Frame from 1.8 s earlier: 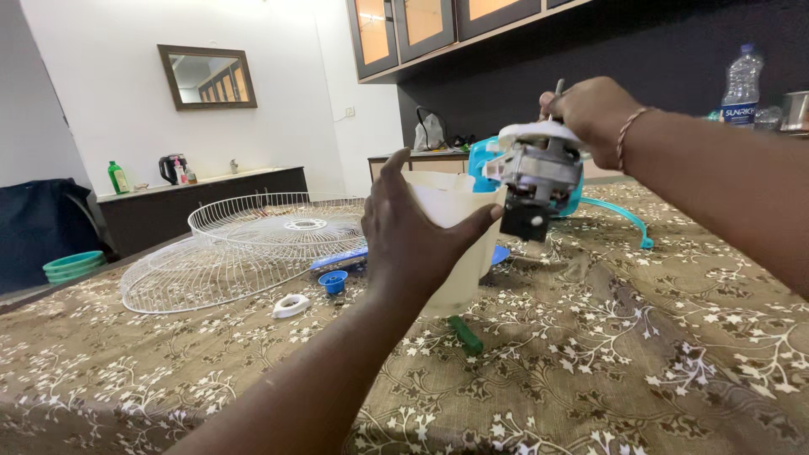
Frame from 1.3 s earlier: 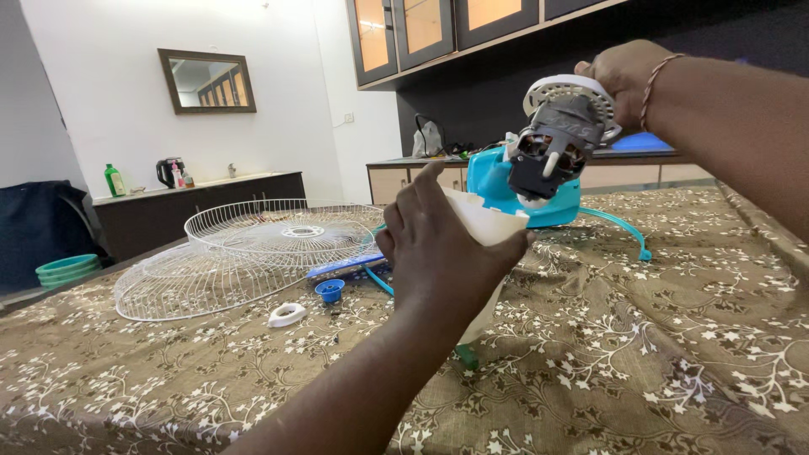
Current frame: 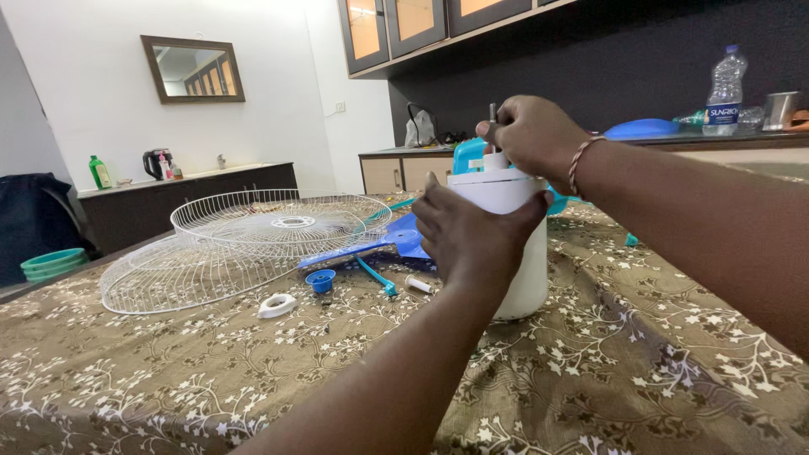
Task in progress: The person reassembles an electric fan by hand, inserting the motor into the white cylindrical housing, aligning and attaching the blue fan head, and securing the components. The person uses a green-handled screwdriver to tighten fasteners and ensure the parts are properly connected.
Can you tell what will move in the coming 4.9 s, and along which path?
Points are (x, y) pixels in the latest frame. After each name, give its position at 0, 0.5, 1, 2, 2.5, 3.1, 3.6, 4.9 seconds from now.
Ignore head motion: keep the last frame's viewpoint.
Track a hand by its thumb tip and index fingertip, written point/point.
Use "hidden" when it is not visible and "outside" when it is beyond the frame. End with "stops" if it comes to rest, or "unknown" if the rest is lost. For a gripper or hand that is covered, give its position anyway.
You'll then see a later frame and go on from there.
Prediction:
fan motor with white faceplate and shaft: (496, 177) (503, 177) (506, 174) (500, 189) (507, 186) (489, 188) (492, 199) (496, 198)
white cylindrical motor housing: (516, 253) (519, 256) (518, 258) (511, 269) (511, 260) (496, 262) (498, 279) (499, 276)
turquoise fan base with neck: (473, 158) (473, 158) (473, 158) (473, 158) (473, 158) (518, 150) (581, 135) (583, 171)
left hand: (545, 202)/(426, 182) (557, 209)/(439, 173) (565, 216)/(438, 175) (548, 215)/(454, 186) (463, 159)/(456, 193) (439, 182)/(443, 181) (436, 200)/(448, 182) (451, 186)/(463, 183)
right hand: (479, 128)/(487, 137) (491, 125)/(495, 141) (497, 120)/(499, 138) (517, 133)/(507, 156) (522, 172)/(509, 195) (517, 164)/(485, 192) (541, 156)/(500, 171) (554, 186)/(532, 191)

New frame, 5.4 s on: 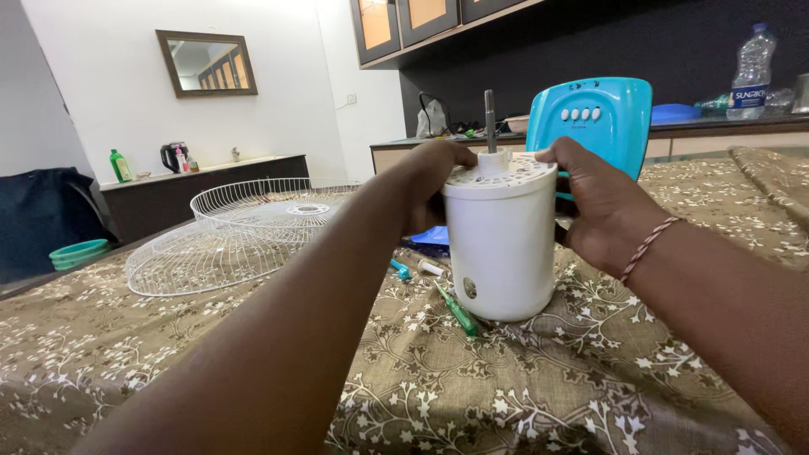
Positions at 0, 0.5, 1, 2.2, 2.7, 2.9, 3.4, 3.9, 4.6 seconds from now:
fan motor with white faceplate and shaft: (498, 176) (497, 167) (490, 164) (492, 167) (483, 170) (474, 169) (464, 146) (480, 153) (478, 154)
white cylindrical motor housing: (501, 250) (497, 243) (497, 242) (495, 245) (487, 246) (485, 246) (477, 212) (485, 215) (484, 215)
turquoise fan base with neck: (588, 136) (582, 123) (585, 135) (616, 129) (595, 131) (604, 126) (689, 127) (753, 127) (766, 137)
left hand: (471, 155)/(478, 178) (476, 147)/(486, 166) (469, 150)/(475, 163) (483, 148)/(476, 160) (441, 118)/(462, 150) (497, 179)/(417, 141) (491, 199)/(430, 152) (497, 185)/(438, 143) (504, 182)/(427, 145)
right hand: (539, 156)/(536, 160) (540, 145)/(540, 152) (547, 162)/(537, 149) (549, 182)/(531, 148) (537, 208)/(530, 154) (535, 207)/(533, 152) (562, 189)/(531, 115) (578, 204)/(556, 142) (587, 214)/(564, 154)

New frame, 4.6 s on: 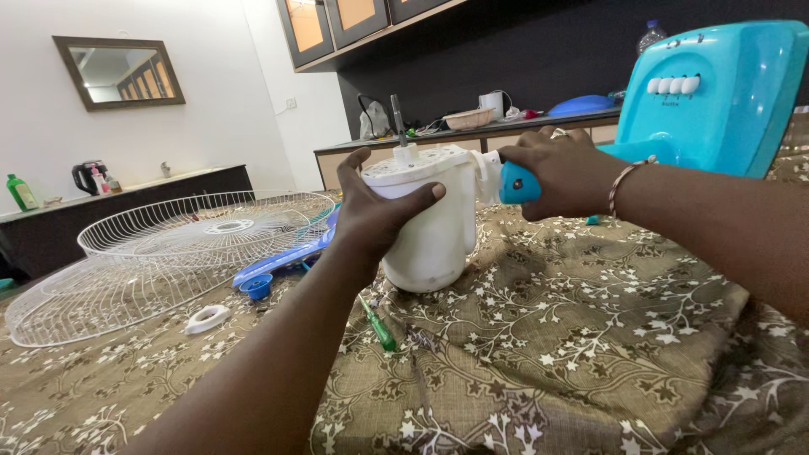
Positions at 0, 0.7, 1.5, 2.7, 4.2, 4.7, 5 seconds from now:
fan motor with white faceplate and shaft: (415, 164) (412, 166) (409, 168) (386, 168) (416, 164) (412, 168) (407, 169)
white cylindrical motor housing: (427, 227) (425, 228) (423, 229) (411, 224) (425, 228) (420, 233) (418, 235)
turquoise fan base with neck: (685, 131) (690, 149) (686, 153) (680, 135) (691, 136) (663, 173) (659, 175)
left hand: (438, 194)/(360, 159) (435, 197)/(367, 164) (433, 194)/(370, 160) (393, 199)/(357, 183) (433, 195)/(370, 166) (428, 196)/(368, 171) (441, 181)/(357, 177)
right hand: (531, 217)/(504, 158) (501, 186)/(505, 138) (510, 216)/(500, 161) (467, 187)/(470, 110) (529, 225)/(510, 145) (454, 217)/(483, 184) (458, 226)/(472, 174)

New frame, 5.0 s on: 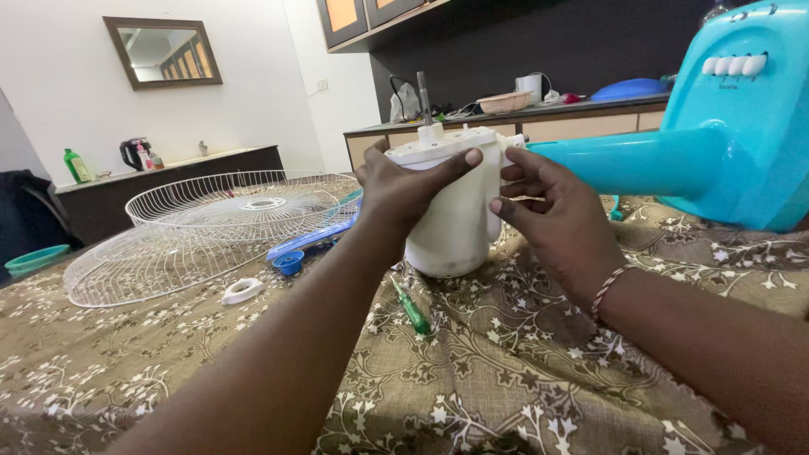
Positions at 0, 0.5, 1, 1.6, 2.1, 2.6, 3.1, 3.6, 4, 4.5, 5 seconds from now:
fan motor with white faceplate and shaft: (440, 144) (437, 144) (422, 139) (429, 144) (439, 140) (440, 141) (426, 141) (420, 142) (421, 142) (426, 142) (442, 142)
turquoise fan base with neck: (713, 154) (721, 155) (738, 147) (748, 148) (745, 149) (748, 148) (746, 143) (754, 141) (728, 154) stops
left hand: (475, 157)/(386, 152) (470, 163)/(398, 161) (461, 136)/(381, 156) (480, 154)/(385, 146) (478, 164)/(400, 145) (480, 176)/(397, 138) (469, 172)/(390, 149) (460, 166)/(370, 150) (456, 178)/(375, 161) (460, 178)/(374, 132) (475, 187)/(364, 113)
right hand: (490, 204)/(507, 151) (487, 213)/(496, 150) (475, 224)/(473, 151) (572, 127)/(513, 186) (575, 124)/(558, 152) (582, 127)/(564, 151) (595, 116)/(575, 146) (617, 130)/(596, 154) (580, 171)/(562, 206) (485, 132)/(469, 158) (432, 173)/(472, 163)

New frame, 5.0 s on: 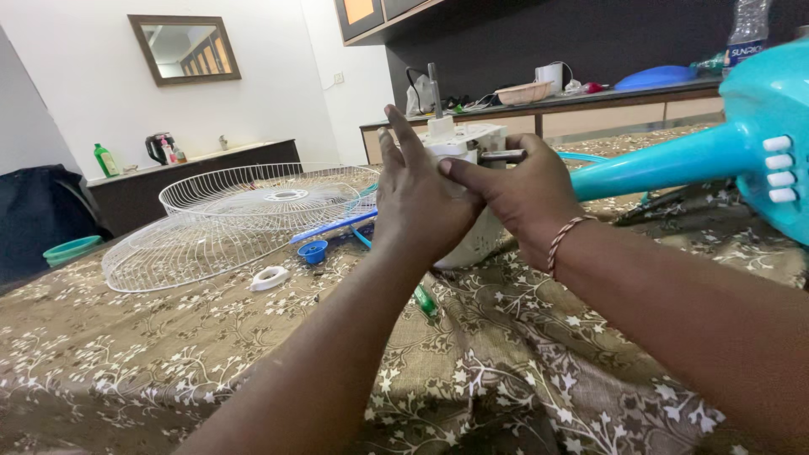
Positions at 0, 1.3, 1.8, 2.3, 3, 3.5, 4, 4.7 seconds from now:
fan motor with white faceplate and shaft: (455, 135) (447, 140) (430, 206) (434, 220) (439, 231) (434, 243) stops
white cylindrical motor housing: (470, 212) (447, 204) (455, 196) (470, 186) (467, 201) (461, 208) stops
left hand: (487, 179)/(378, 107) (424, 143)/(425, 146) (404, 141)/(407, 169) (396, 135)/(435, 186) (382, 172)/(434, 188) (377, 174)/(431, 183) (380, 176)/(433, 192) (380, 173)/(438, 187)
right hand: (445, 166)/(484, 155) (427, 229)/(493, 143) (437, 253)/(441, 161) (485, 235)/(427, 177) (532, 138)/(499, 163) (501, 175)/(502, 155) (500, 172)/(496, 160) (499, 177)/(508, 159)

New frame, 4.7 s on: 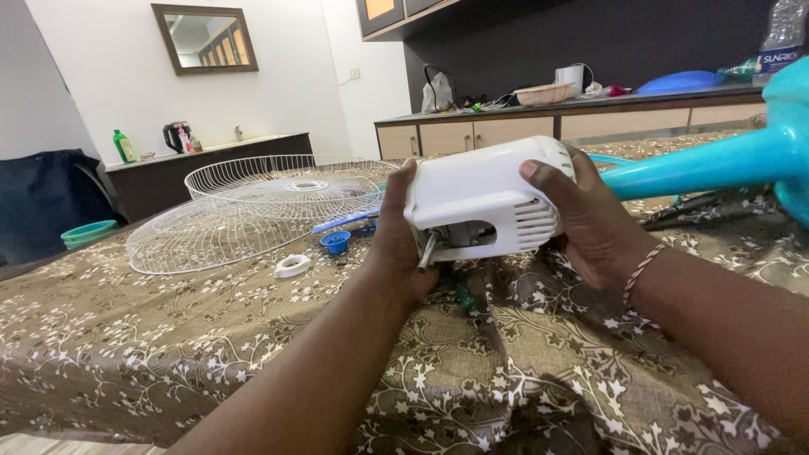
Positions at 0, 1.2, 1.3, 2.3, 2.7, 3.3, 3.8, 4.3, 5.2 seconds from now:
fan motor with white faceplate and shaft: (458, 235) (420, 236) (418, 240) (462, 224) (469, 219) (483, 217) (486, 216) (505, 187) (496, 181)
white cylindrical motor housing: (487, 201) (486, 191) (480, 185) (495, 181) (509, 194) (515, 196) (517, 199) (536, 189) (528, 181)
left hand: (408, 160)/(463, 178) (404, 157)/(433, 170) (386, 155)/(426, 170) (382, 167)/(457, 180) (426, 168)/(472, 168) (461, 194)/(477, 205) (459, 200)/(457, 202) (474, 227)/(464, 179) (466, 209)/(462, 179)
right hand: (529, 169)/(535, 152) (520, 206)/(545, 126) (506, 215)/(541, 119) (528, 163)/(568, 133) (549, 155)/(571, 157) (558, 147)/(555, 171) (560, 151)/(554, 183) (593, 136)/(555, 165) (571, 137)/(545, 161)

